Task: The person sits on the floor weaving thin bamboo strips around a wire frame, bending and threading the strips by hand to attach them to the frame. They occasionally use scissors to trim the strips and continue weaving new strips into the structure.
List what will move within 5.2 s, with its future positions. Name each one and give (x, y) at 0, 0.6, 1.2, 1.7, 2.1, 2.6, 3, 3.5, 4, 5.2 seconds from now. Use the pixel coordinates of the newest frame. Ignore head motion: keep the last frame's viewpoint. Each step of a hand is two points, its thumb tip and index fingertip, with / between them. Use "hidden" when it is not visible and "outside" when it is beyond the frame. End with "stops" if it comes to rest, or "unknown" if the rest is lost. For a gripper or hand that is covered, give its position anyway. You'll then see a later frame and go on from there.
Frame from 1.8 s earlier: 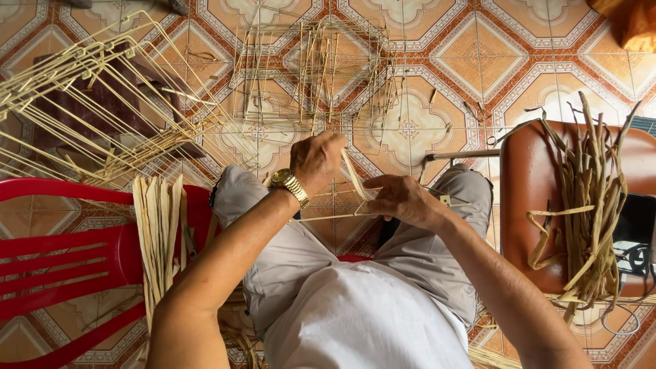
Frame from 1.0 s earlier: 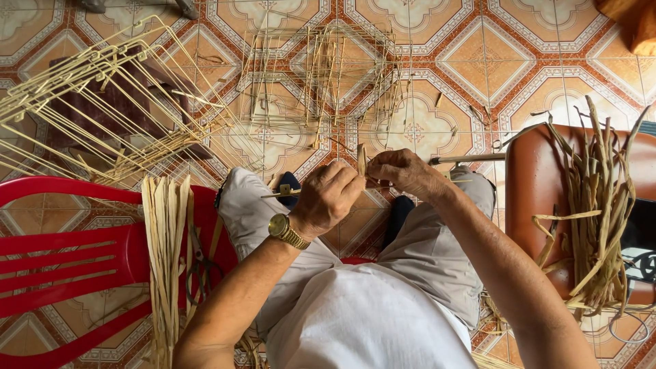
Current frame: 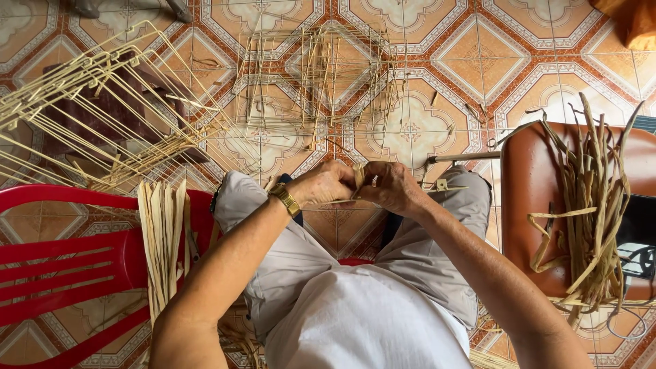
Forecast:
wire frame: (364, 195) (360, 189) (358, 187) (357, 182) (356, 179) (358, 182) (359, 182) (353, 182) stops
dried fiber strip: (359, 174) (338, 157) (338, 153) (342, 164) (354, 177) (351, 161) (350, 171) (347, 176) (330, 173) (351, 177)
left hand: (354, 196)/(356, 196) (312, 138)/(311, 144) (347, 154)/(347, 163) (343, 161)/(342, 158) (349, 189)/(356, 181) (353, 164)/(339, 146) (344, 197)/(337, 186) (345, 180)/(349, 175) (317, 171)/(318, 172) (336, 182)/(342, 174)
right hand: (363, 191)/(363, 185) (360, 178)/(359, 178) (359, 175)/(358, 177) (358, 170)/(357, 174) (362, 162)/(355, 163) (365, 159)/(356, 163) (358, 164)/(354, 165) (360, 164)/(353, 165) (360, 163)/(352, 169) (356, 164)/(345, 168)

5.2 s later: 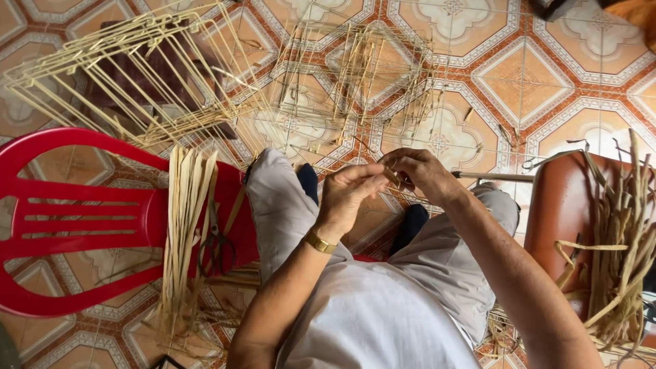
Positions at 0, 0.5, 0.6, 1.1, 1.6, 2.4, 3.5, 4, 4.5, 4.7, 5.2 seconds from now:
wire frame: (387, 184) (389, 185) (389, 185) (388, 184) (390, 183) (387, 184) (376, 192) (367, 178) stops
dried fiber strip: (390, 175) (391, 182) (388, 182) (382, 168) (387, 171) (362, 173) (351, 169) (361, 166) (362, 171) stops
left hand: (375, 177)/(382, 170) (380, 171)/(384, 164) (381, 171)/(383, 164) (379, 161)/(373, 151) (387, 183)/(385, 176) (337, 167)/(340, 169) (351, 164)/(352, 165) (355, 168)/(358, 166) (355, 164)/(359, 165) (356, 164)/(358, 167) (356, 169)/(359, 171)
right hand: (396, 164)/(383, 166) (401, 154)/(383, 165) (400, 156)/(383, 165) (397, 164)/(383, 165) (396, 160)/(381, 165) (395, 162)/(385, 162) (375, 176)/(371, 178) (370, 165)/(367, 169) stops

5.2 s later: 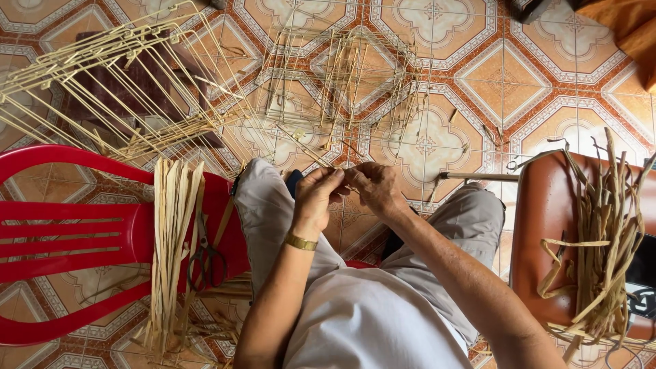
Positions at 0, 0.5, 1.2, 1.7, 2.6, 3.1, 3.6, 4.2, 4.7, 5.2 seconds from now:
wire frame: (346, 182) (337, 179) (342, 176) (355, 181) (364, 187) (369, 191) (368, 193) (389, 180) (383, 159) (386, 163)
dried fiber strip: (345, 178) (337, 179) (340, 172) (354, 169) (365, 181) (366, 183) (365, 189) (369, 183) (370, 161) (382, 155)
left hand: (338, 172)/(340, 174) (333, 171)/(331, 182) (334, 172)/(337, 172) (352, 171)/(354, 176) (370, 196)/(368, 200) (366, 191)/(366, 199) (367, 201)/(364, 203) (370, 198)/(365, 206) (369, 177)/(367, 188) (275, 233)/(271, 227)
right hand: (350, 169)/(349, 175) (341, 179)/(340, 177) (347, 173)/(345, 177) (360, 171)/(357, 170) (364, 169)/(362, 167) (366, 171)/(357, 163) (354, 176)/(352, 175) (374, 176)/(364, 165) (388, 157)/(398, 144) (378, 169)/(381, 172)

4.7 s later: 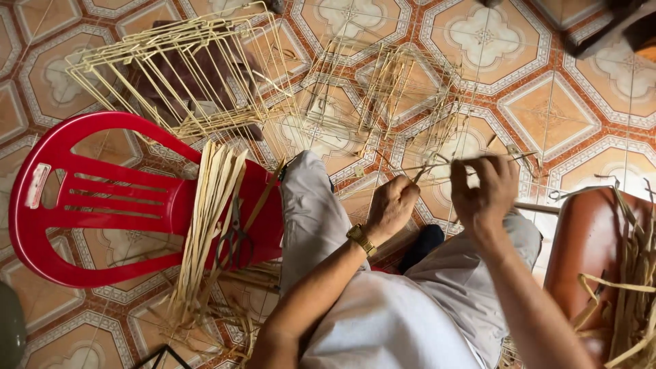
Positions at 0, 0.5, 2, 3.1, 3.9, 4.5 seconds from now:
wire frame: (436, 172) (435, 178) (431, 179) (438, 181) (452, 191) (479, 143)
black scissors: (234, 228) (234, 228) (266, 220) (375, 201) (335, 231) (322, 229)
left hand: (416, 187)/(411, 198) (313, 223)/(309, 216) (277, 241)/(273, 228) (369, 216)/(363, 212) (332, 244)/(333, 235) (321, 245)/(317, 243)
right hand: (442, 171)/(455, 160) (426, 181)/(427, 186) (426, 192)/(426, 196) (427, 195)/(426, 202) (476, 197)/(475, 178) (541, 167)/(548, 177)

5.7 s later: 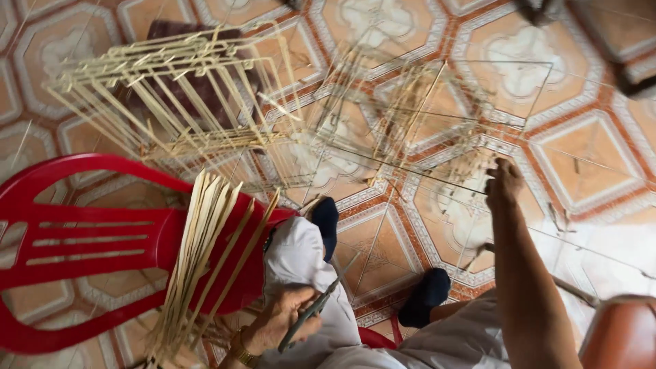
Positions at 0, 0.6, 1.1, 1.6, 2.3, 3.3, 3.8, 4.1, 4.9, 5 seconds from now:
wire frame: (430, 128) (393, 138) hidden hidden hidden hidden hidden hidden hidden hidden
black scissors: (316, 306) (255, 298) (258, 302) (258, 304) (256, 302) (248, 282) (435, 276) (635, 343) (563, 265) (562, 262)
wire frame: hidden hidden hidden (258, 105) (232, 122) hidden hidden hidden (396, 220) (398, 222)
left hand: (315, 317)/(312, 317) (257, 312)/(247, 298) (261, 317)/(250, 297) (261, 323)/(247, 303) (259, 321)/(247, 305) (267, 298)/(252, 274) (438, 303)/(443, 265) (555, 331)/(622, 313) (540, 284)/(562, 256) (540, 285)/(560, 257)
right hand: (503, 158)/(495, 158) (343, 104)/(346, 75) (286, 121)/(282, 86) (259, 139)/(262, 133) (261, 141)/(254, 155) unknown

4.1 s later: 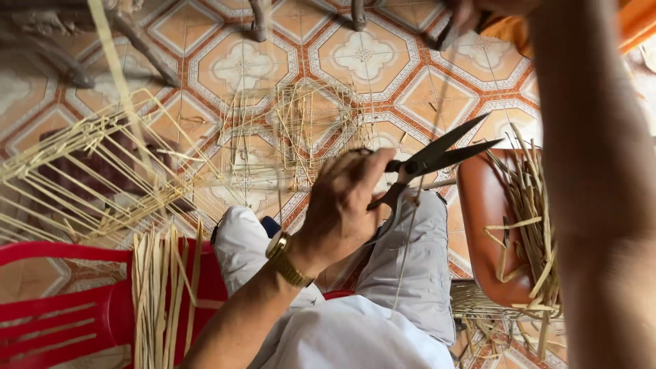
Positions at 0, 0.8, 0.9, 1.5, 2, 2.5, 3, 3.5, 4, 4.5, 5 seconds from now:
black scissors: (412, 167) (388, 150) (388, 149) (378, 143) (298, 162) (343, 222) (361, 219) (291, 260) (180, 316) (190, 296) hidden
wire frame: hidden (285, 191) (287, 191) (288, 187) (278, 199) (278, 187) (275, 187) (287, 181) (293, 118) (324, 118) (325, 168)
left hand: (382, 192)/(386, 152) (386, 172)/(380, 144) (388, 173)/(382, 146) (382, 172)/(370, 139) (342, 175)/(316, 143) (335, 247)/(324, 214) (346, 240)/(343, 205) (310, 250)/(301, 238) (197, 333)/(175, 333) (201, 305)/(178, 292) (256, 54)/(277, 51)

